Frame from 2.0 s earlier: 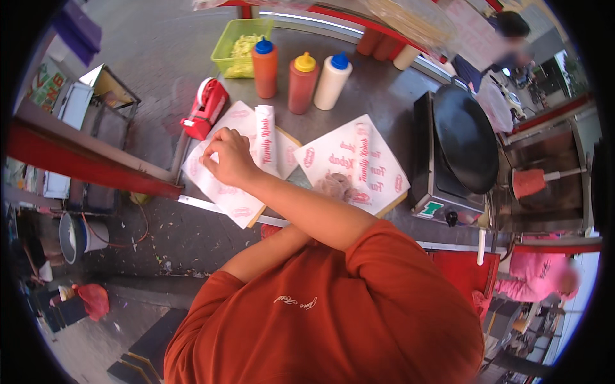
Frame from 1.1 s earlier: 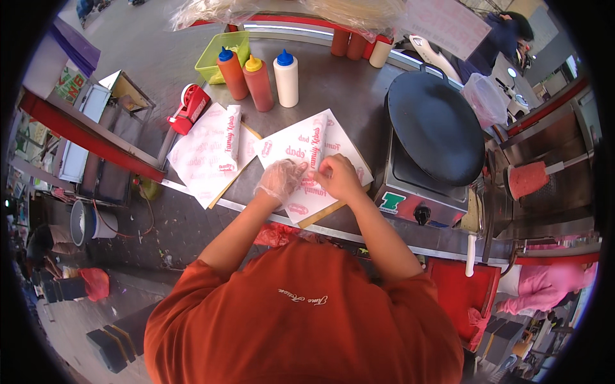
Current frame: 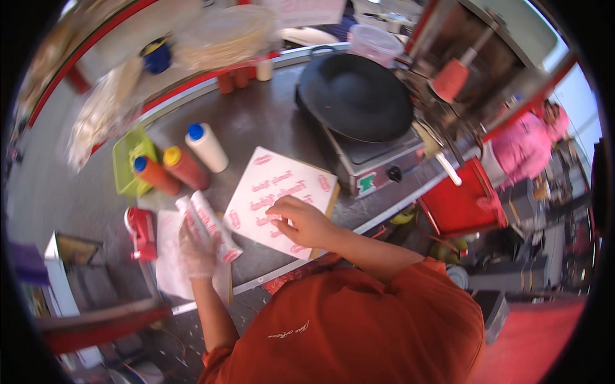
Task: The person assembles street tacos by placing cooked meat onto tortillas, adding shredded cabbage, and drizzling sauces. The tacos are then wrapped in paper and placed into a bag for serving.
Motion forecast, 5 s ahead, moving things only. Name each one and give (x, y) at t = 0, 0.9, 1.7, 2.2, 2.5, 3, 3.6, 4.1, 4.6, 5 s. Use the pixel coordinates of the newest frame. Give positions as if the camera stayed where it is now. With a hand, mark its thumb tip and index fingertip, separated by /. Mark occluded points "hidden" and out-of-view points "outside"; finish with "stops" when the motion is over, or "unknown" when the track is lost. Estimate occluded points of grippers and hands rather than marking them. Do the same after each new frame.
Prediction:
round tortilla: (427, 137) (427, 137) (450, 124) (303, 175) (278, 205) stops
metal tongs: hidden (434, 124) (458, 133) (334, 190) (344, 220) (342, 199) (339, 195) (349, 192) (314, 207) (317, 186)
handful of shredded cabbage: hidden hidden hidden hidden hidden hidden hidden hidden (124, 169) (268, 196)
left hand: (216, 235)/(185, 219) (238, 189)/(228, 179) (268, 219)/(261, 211) (217, 204)/(238, 184) (262, 203)/(255, 182) (159, 209)/(134, 210) (116, 148)/(117, 143) (134, 151)/(130, 152) (128, 159)/(129, 155) (279, 194)/(268, 188)
right hand: (277, 221)/(271, 211) (440, 138)/(440, 129) (468, 141)/(466, 140) (350, 208)/(345, 198) (358, 235)/(356, 230) (358, 223)/(353, 212) (346, 220)/(350, 206) (354, 219)/(358, 208) (335, 227)/(336, 211) (334, 203)/(327, 203)

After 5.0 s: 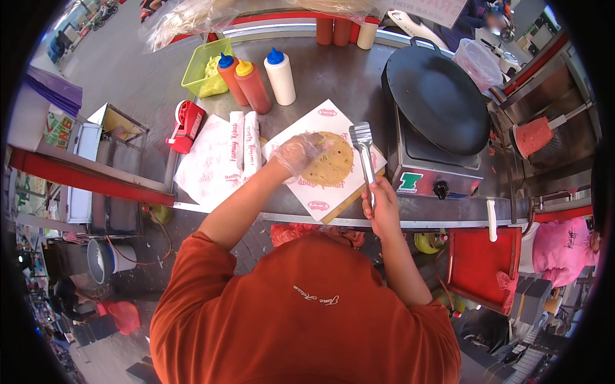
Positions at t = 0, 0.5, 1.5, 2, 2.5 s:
metal tongs: (365, 161) (361, 171) (487, 122) (483, 151) (459, 102)
handful of shredded cabbage: (316, 147) (325, 158) stops
portion of sliced red meat: (481, 138) (481, 138) (481, 138) (488, 129) (466, 100)
left hand: (327, 149)/(321, 140) (305, 164)/(301, 142) (292, 162)/(287, 157) (268, 166)/(260, 161) (262, 176)/(258, 168)
right hand: (372, 184)/(366, 182) (363, 193)/(372, 177) (486, 138)/(487, 135) (488, 153)/(485, 166) (463, 112)/(461, 116)

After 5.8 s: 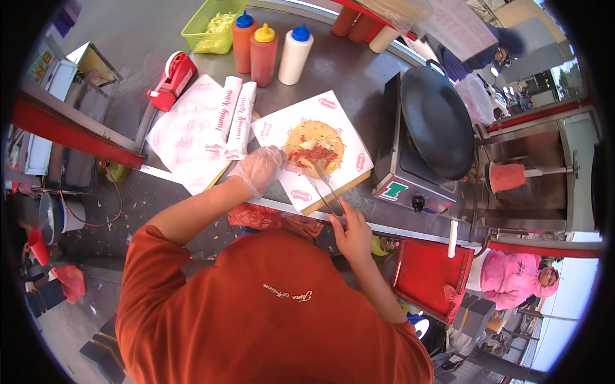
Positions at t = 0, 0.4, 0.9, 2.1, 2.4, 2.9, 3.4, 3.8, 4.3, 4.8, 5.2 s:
metal tongs: (326, 190) (478, 165) (468, 157) hidden hidden hidden hidden hidden hidden hidden hidden
white sauce bottle with blue cap: (295, 55) (295, 55) (295, 55) (298, 53) (311, 81) (430, 135) (388, 130) (378, 134) (340, 128) (344, 120) (281, 172)
left hand: (278, 168)/(276, 161) (275, 147)/(267, 144) (258, 148)/(251, 143) (309, 35)/(293, 15) (331, 85)/(326, 68) (303, 237)/(313, 229) (233, 218)/(227, 214) (221, 225)/(219, 223) (236, 216)/(242, 212) (290, 182)/(300, 190) (297, 132)/(313, 140)
right hand: (332, 216)/(342, 197) (473, 179)/(477, 173) (464, 170)/(466, 166) (462, 174)/(471, 174) (445, 192)/(440, 177) (387, 129)/(405, 110) (368, 129)/(380, 119) (375, 119)/(389, 111) (334, 115)/(350, 106) (334, 116)/(348, 109) (271, 201)/(304, 143)

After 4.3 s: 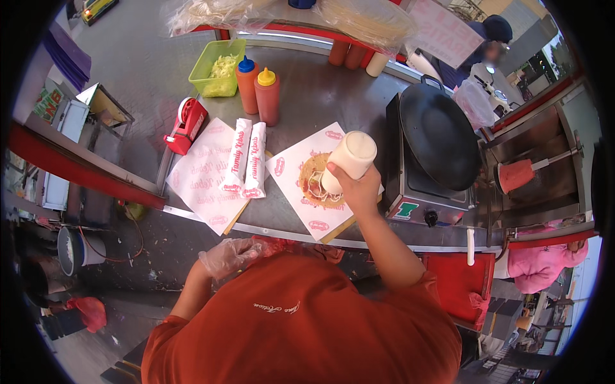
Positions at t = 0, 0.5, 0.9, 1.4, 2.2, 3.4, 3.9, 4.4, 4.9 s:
round tortilla: (321, 180) (321, 180) (321, 180) (321, 180) (321, 180) (329, 180) (329, 173) (332, 188) (330, 206)
white sauce bottle with blue cap: (348, 161) (350, 153) (297, 209) (321, 86) stops
red sauce bottle with yellow cap: (267, 97) (267, 97) (267, 97) (271, 97) (362, 153) (352, 93) stops
portion of sliced red meat: (316, 185) (316, 185) (316, 185) (316, 185) (316, 185) (316, 185) (334, 176) (336, 190) hidden
left hand: (259, 252)/(264, 248) (307, 218)/(317, 224) (308, 170)/(325, 175) (287, 99)/(268, 73) (292, 198)/(289, 187) (305, 195)/(315, 188) (311, 186)/(317, 177) (319, 189)/(324, 174) (314, 215)/(326, 203)
right hand: (341, 149)/(354, 139) (341, 150)/(353, 142) (291, 236)/(315, 180) (310, 95)/(336, 81) (349, 151)/(361, 141) (359, 112)/(350, 112) (327, 145)/(332, 135) (334, 150)/(351, 134) (323, 168)/(331, 152)

